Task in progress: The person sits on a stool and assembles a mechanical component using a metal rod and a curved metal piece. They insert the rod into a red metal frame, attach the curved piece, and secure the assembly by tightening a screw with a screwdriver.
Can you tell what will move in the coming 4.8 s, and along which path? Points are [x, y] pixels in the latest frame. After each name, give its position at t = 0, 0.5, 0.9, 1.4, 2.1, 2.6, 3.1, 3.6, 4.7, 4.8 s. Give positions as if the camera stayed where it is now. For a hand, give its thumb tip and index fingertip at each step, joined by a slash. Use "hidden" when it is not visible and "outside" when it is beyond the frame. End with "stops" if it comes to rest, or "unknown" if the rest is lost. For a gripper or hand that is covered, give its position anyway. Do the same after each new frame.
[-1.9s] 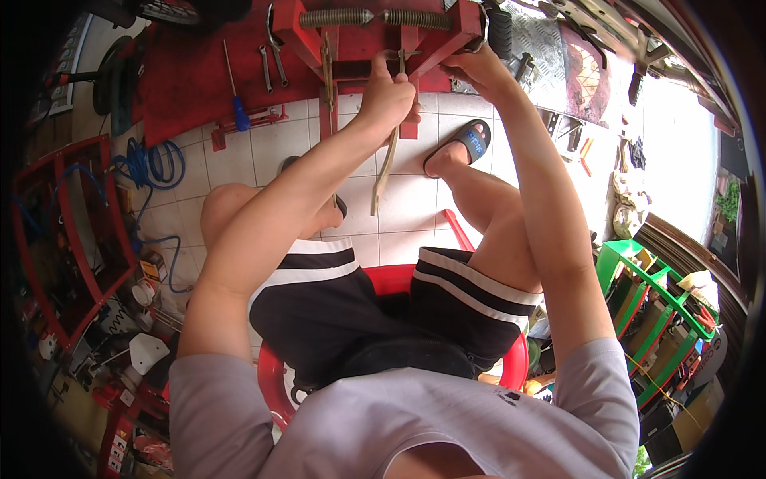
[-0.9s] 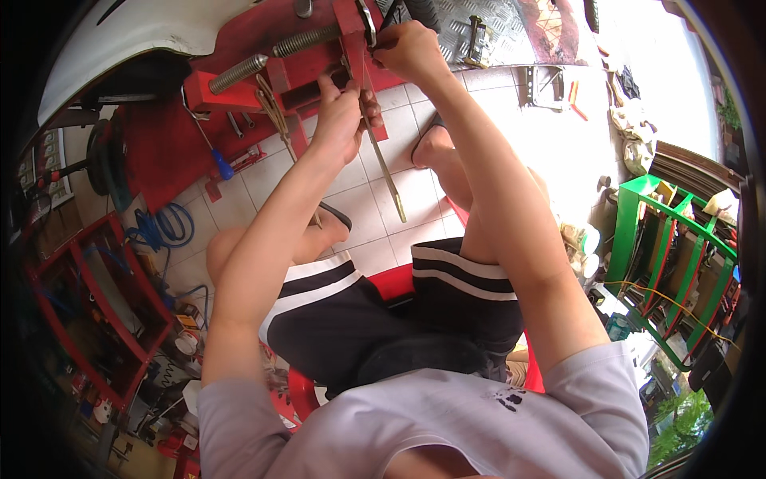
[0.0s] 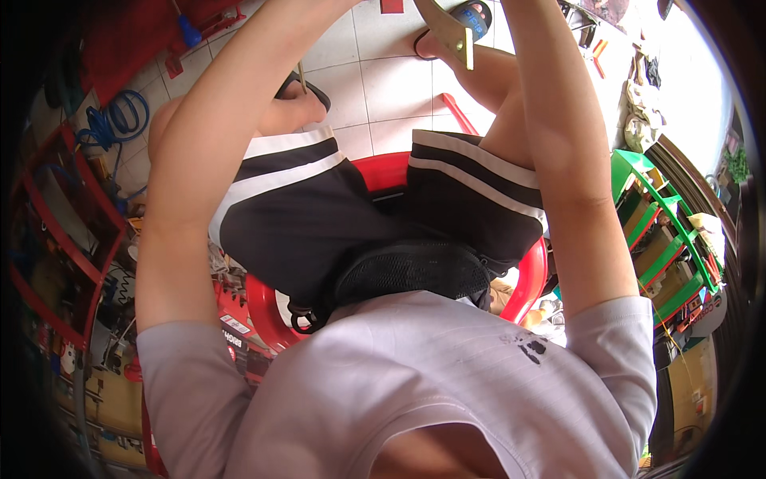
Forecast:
curved flat metal arm: [438, 22] [433, 28] [427, 25] [440, 25] [419, 28] [416, 30] [391, 24] [405, 26] [418, 28] [418, 28]

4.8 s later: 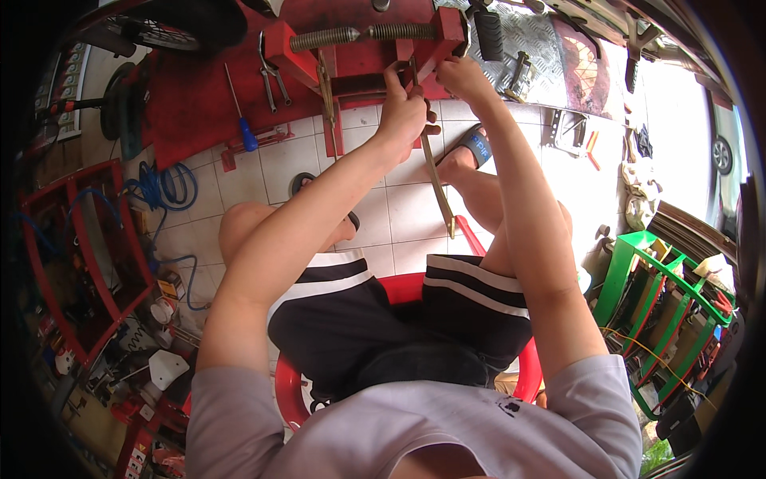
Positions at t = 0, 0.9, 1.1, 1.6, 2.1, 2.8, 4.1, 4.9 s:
curved flat metal arm: [432, 168] [431, 171] [427, 170] [414, 152] [407, 126] [406, 125] [413, 123] [433, 120]
left hand: [422, 89]/[416, 75] [421, 90]/[413, 74] [420, 93]/[410, 72] [420, 99]/[414, 89] [425, 122]/[413, 124] [430, 136]/[405, 139] [451, 171]/[411, 168] [471, 164]/[441, 161]
right hand: [430, 58]/[434, 62] [428, 59]/[430, 62] [426, 60]/[425, 61] [426, 59]/[424, 56] [427, 63]/[424, 61] [428, 58]/[428, 59] [520, 73]/[524, 83] [528, 76]/[528, 77]

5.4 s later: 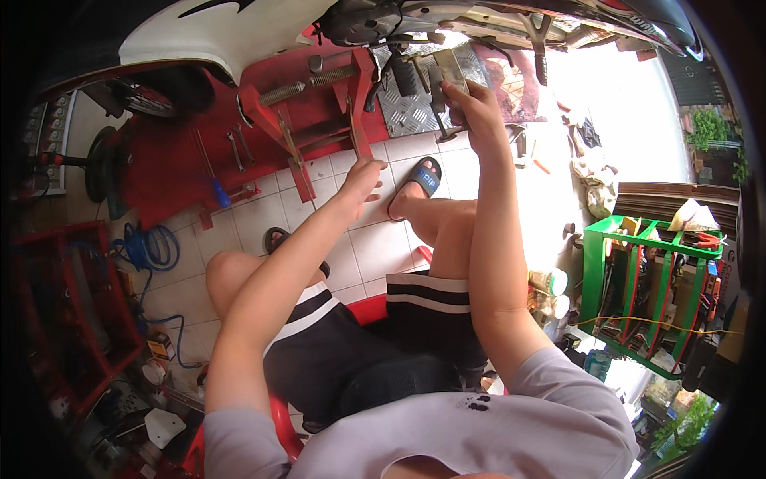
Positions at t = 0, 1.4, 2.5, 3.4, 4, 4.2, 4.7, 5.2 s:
curved flat metal arm: [356, 138] [352, 119] stops
metal clamp bracket: [445, 84] [508, 107] [514, 108] [515, 108] [457, 118] [404, 153] [383, 241] [361, 230]
short metal pin: hidden hidden [388, 118] [401, 114] [289, 218] [285, 203] hidden hidden
left hand: [384, 164]/[381, 165] [382, 130]/[387, 126] [390, 117]/[389, 118] [404, 118]/[403, 113] [292, 207]/[298, 210] [291, 204]/[297, 203] [321, 221]/[321, 219] [334, 218]/[340, 216]
right hand: [445, 86]/[445, 92] [520, 84]/[512, 83] [527, 85]/[519, 85] [529, 82]/[522, 84] [460, 82]/[448, 87] [383, 122]/[387, 130] [357, 230]/[356, 237] [352, 226]/[357, 219]

